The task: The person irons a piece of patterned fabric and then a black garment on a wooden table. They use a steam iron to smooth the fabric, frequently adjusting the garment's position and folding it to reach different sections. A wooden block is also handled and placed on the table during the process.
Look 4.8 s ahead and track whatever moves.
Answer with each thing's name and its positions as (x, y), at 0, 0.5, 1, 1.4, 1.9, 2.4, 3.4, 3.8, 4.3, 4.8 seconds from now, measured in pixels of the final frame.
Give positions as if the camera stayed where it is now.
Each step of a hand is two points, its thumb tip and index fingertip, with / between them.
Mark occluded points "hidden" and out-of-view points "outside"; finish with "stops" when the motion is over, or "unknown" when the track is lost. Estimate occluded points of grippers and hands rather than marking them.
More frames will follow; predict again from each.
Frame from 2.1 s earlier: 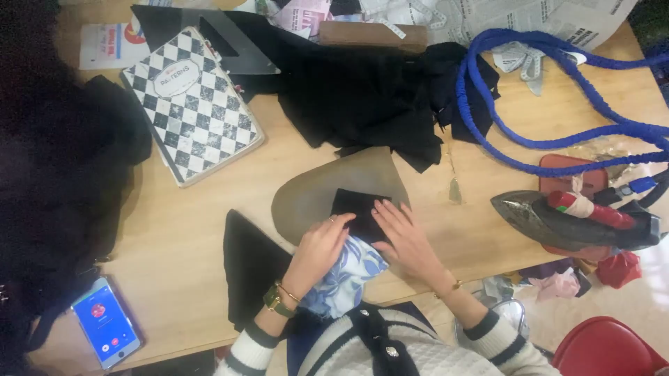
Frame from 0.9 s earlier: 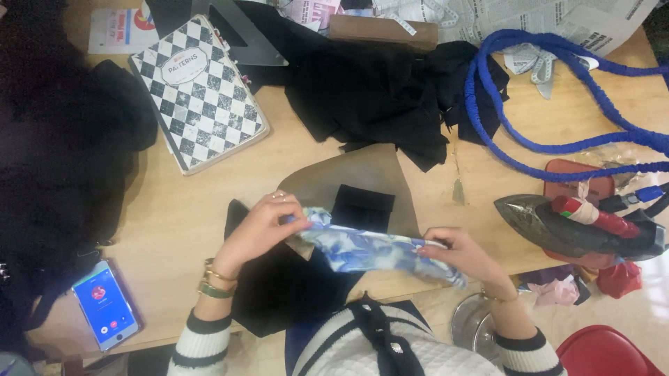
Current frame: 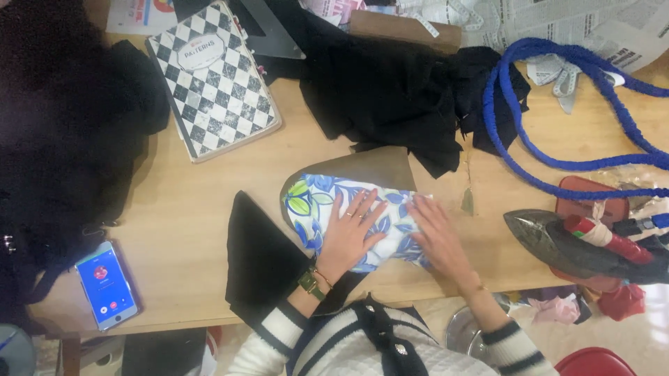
steam iron with red handle: (580, 244) (580, 241) (486, 235) (387, 210) (392, 211) (399, 213) (405, 209) (353, 192) (407, 215) (382, 204)
left hand: (389, 231)/(389, 199) (389, 235)/(387, 199) (371, 237)/(356, 206) (321, 266)/(307, 240) (319, 265)/(305, 242) (324, 263)/(312, 240) (336, 257)/(325, 234) (339, 256)/(329, 234) (338, 252)/(324, 229) (340, 248)/(327, 228)
right hand: (407, 236)/(405, 205) (572, 238)/(594, 232) (482, 220)/(490, 195) (371, 198)/(385, 177) (384, 202)/(397, 180) (381, 211)/(391, 176) (385, 200)/(399, 175) (330, 183)/(339, 149) (388, 211)/(399, 178) (359, 195)/(373, 172)

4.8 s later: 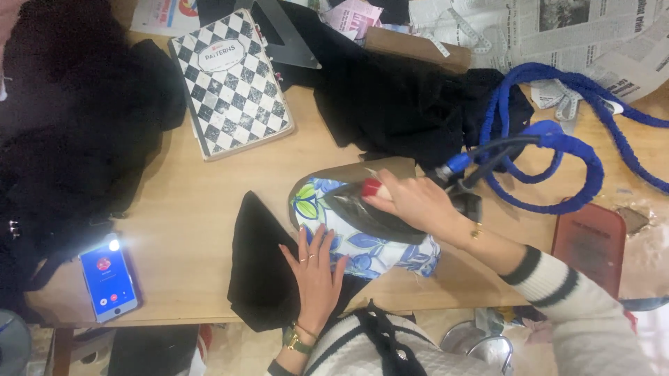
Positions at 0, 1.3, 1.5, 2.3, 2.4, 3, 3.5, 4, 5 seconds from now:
blue and white floral cloth: (362, 234) (365, 231) (364, 229) (206, 63) stops
steam iron with red handle: (395, 209) (583, 258) stops
black fabric sleeve: (270, 267) (270, 267) (270, 267) (320, 273) (321, 273) (316, 273) (302, 212) (288, 216) (292, 211)
left hand: (346, 252)/(334, 231) (365, 194)/(363, 190) (367, 190)/(364, 192) (287, 239)/(284, 223) (291, 269)/(284, 252) (289, 297)/(289, 297) (250, 248)/(252, 240) (318, 229)/(319, 221) (247, 184)/(248, 192)
right hand: (369, 201)/(384, 179) (601, 230)/(600, 231) (602, 229)/(601, 234) (386, 212)/(382, 205) (378, 213)/(377, 206) (374, 213)/(378, 207) (404, 234)/(406, 224) (401, 219)/(397, 218) (389, 219)/(397, 219)

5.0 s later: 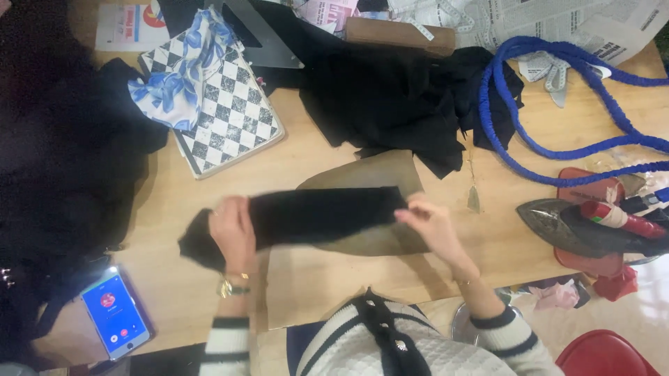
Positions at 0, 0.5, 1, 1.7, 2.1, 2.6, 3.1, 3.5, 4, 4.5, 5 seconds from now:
steam iron with red handle: (592, 227) (592, 227) (592, 227) (592, 227) (592, 227) (592, 227) (592, 227) (594, 226) (498, 226) (453, 204) (456, 208)
black fabric sleeve: (293, 217) (280, 220) (271, 224) (278, 238) (276, 238) (281, 223) (288, 223) stops
left hand: (245, 199)/(246, 206) (264, 214)/(255, 215) (315, 219)/(309, 218) (316, 264)/(312, 262) (320, 250)/(310, 241) (348, 203)/(338, 181) (407, 257)/(406, 227) (408, 259)/(399, 236) (408, 259)/(403, 239) (400, 262)/(403, 242) (388, 270)/(390, 259)
right hand: (395, 215)/(403, 214) (402, 238)/(401, 234) (381, 226)/(388, 227) (394, 263)/(395, 258) (386, 224)/(389, 215) (385, 190)/(391, 183) (470, 185)/(481, 166) (585, 226)/(603, 204) (497, 223)/(496, 200) (429, 209)/(438, 190) (432, 212)/(442, 192)

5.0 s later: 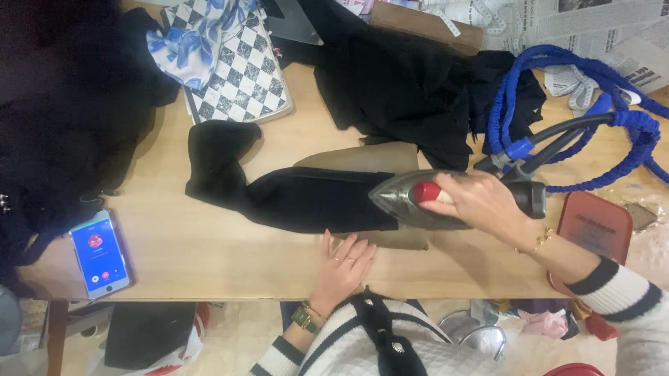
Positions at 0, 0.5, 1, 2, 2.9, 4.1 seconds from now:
steam iron with red handle: (445, 201) (463, 214) (545, 246) (578, 250) stops
black fabric sleeve: (282, 198) (282, 198) (282, 198) (268, 198) (262, 188) (259, 138)
left hand: (371, 259)/(375, 248) (378, 248)/(380, 230) (390, 235)/(392, 219) (288, 192)/(294, 184) (306, 217)/(299, 190) (193, 124)/(195, 121)
right hand: (423, 205)/(438, 188) (446, 214)/(462, 198) (555, 224)/(558, 222) (405, 175)/(405, 149) (360, 169)/(362, 152) (336, 124)/(338, 113)

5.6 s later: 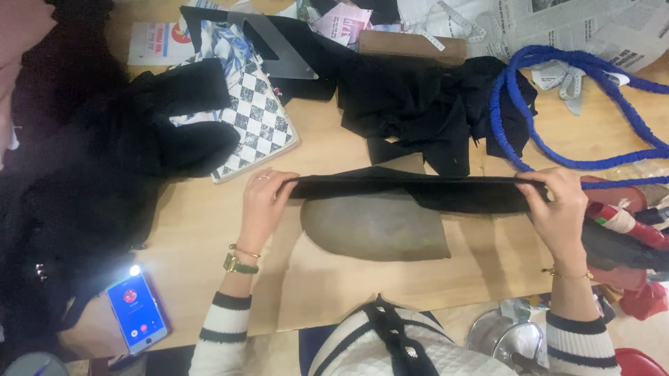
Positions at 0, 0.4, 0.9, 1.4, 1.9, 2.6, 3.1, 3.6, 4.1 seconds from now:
steam iron with red handle: (617, 240) (617, 240) (617, 240) (617, 240) (599, 233) (399, 225) (427, 224) (373, 229) (417, 227)
black fabric sleeve: (418, 191) (437, 176) (419, 193) (422, 189) (424, 187) (419, 185) stops
left hand: (294, 183)/(296, 179) (311, 202)/(287, 184) (328, 225)/(324, 207) (324, 214)/(307, 201) (315, 212)/(308, 201) (285, 217)/(289, 207) (286, 215)/(291, 206) (282, 215)/(288, 204) (281, 219)/(285, 209)
right hand: (519, 178)/(521, 179) (572, 161)/(568, 159) (443, 226)/(439, 207) (553, 218)/(579, 194) (596, 225)/(613, 219) (374, 230)/(385, 204) (412, 230)/(427, 210) (348, 242)/(362, 215) (395, 233)/(407, 208)

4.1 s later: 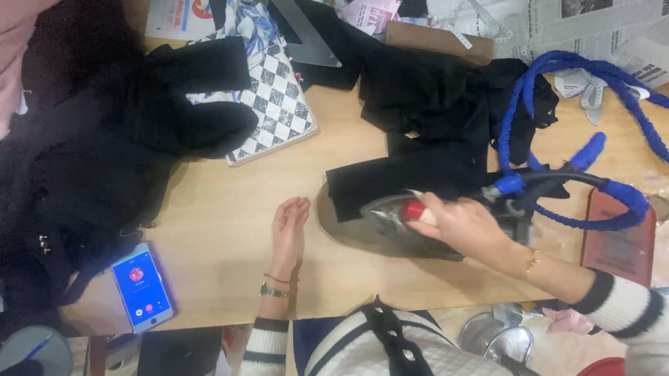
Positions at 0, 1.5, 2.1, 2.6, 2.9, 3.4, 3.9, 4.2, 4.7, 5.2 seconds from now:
steam iron with red handle: (437, 223) (538, 249) (620, 249) (628, 246) (628, 246) (628, 246) (628, 246) (628, 246) (623, 244) (571, 245)
black fabric sleeve: (434, 180) (434, 180) (447, 190) (404, 195) (388, 202) (383, 201) (381, 181) (383, 192) stops
left hand: (295, 206)/(298, 197) (379, 243)/(369, 214) (340, 208)/(330, 197) (277, 190)/(269, 194) (267, 204)/(277, 212) (284, 200)/(287, 209) (288, 200)/(295, 194) (282, 215)/(290, 207) (287, 205)/(300, 200) (278, 203)/(290, 190)
right hand: (413, 229)/(427, 204) (536, 228)/(542, 213) (639, 218)/(643, 226) (513, 206)/(527, 185) (485, 226)/(497, 214) (458, 212)/(465, 210) (459, 181)/(469, 170) (460, 202)/(467, 187) (619, 239)/(637, 211) (570, 234)/(581, 209)

